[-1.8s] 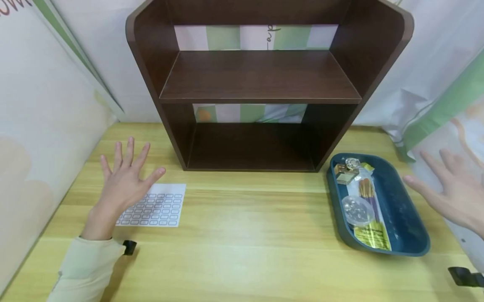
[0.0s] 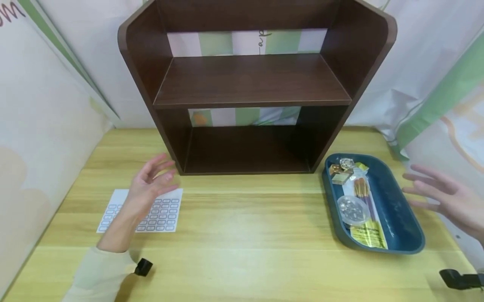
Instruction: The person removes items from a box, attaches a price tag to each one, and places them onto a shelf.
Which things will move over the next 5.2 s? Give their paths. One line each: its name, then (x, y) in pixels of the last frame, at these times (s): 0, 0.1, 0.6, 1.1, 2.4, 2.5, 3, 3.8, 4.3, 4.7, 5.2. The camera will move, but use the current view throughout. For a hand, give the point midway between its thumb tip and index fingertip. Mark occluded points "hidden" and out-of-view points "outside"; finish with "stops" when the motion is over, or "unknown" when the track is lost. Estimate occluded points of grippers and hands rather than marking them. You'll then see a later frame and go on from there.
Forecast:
left hand: (180, 165) (183, 165) (204, 169) (227, 175) (303, 196) (308, 196) (337, 204) (370, 208) (375, 207) (375, 208) (372, 211)
right hand: (422, 175) (421, 176) (413, 182) (407, 185) stops

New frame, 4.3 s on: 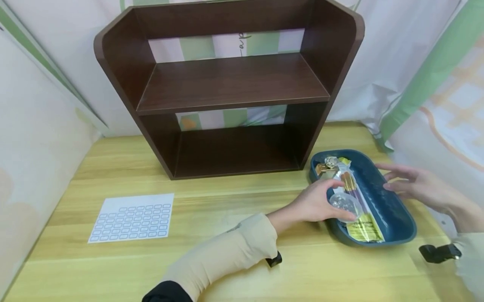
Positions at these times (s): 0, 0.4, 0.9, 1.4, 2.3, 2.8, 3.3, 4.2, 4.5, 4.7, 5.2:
clear round tub of metal pins: (344, 206) (344, 206) (346, 206) (347, 207) (348, 206) (349, 198) (353, 192) (325, 184) (306, 187) (295, 189) (270, 192)
left hand: (361, 200) (362, 201) (359, 203) (359, 207) (360, 206) (362, 198) (366, 192) (339, 185) (320, 188) (308, 189) (283, 192)

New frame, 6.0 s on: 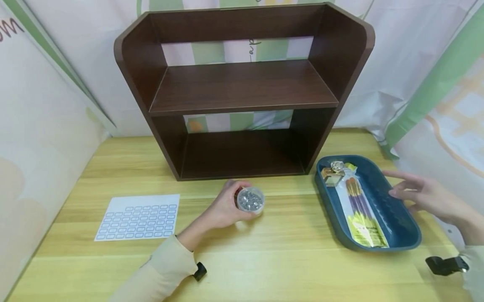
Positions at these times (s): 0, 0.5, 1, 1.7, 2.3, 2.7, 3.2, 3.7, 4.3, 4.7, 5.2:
clear round tub of metal pins: (250, 200) (245, 204) stops
left hand: (264, 200) (257, 204) (256, 204) (250, 200) (217, 195) (189, 193) (156, 196) (133, 198) (123, 199) (123, 201) (124, 203)
right hand: (397, 180) (397, 181) (397, 181) (399, 177) (370, 164) (336, 165) (289, 174) (254, 181) (216, 192) (200, 199) (183, 207)

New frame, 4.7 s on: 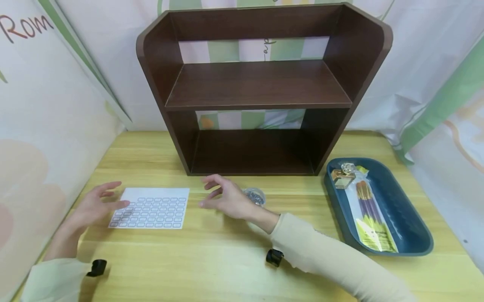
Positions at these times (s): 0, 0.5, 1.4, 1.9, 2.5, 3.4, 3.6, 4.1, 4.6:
white sheet of blue-bordered labels: (150, 208) (150, 208) (148, 207) (148, 206) (148, 204) (149, 203) (152, 206) (158, 211) (161, 208)
left hand: (136, 192) (137, 193) (138, 199) (137, 199) (140, 194) (140, 184) (144, 185) (150, 188) (152, 188)
right hand: (210, 194) (193, 200) (186, 195) (184, 195) (183, 195) (176, 184) (174, 179) stops

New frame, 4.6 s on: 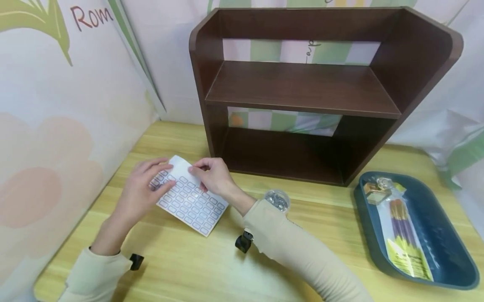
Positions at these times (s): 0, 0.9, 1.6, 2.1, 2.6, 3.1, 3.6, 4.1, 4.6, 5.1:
white sheet of blue-bordered labels: (191, 196) (197, 194) (198, 190) (195, 185) (195, 182) (196, 179) (194, 180) (190, 177) (189, 176) (186, 171)
left hand: (183, 177) (194, 179) (194, 181) (194, 185) (197, 175) (199, 172) (199, 171) (197, 169) (199, 167) (194, 164)
right hand: (200, 171) (204, 163) (206, 161) (207, 158) (207, 158) (210, 156) (202, 164) (200, 164) (202, 161) (199, 160)

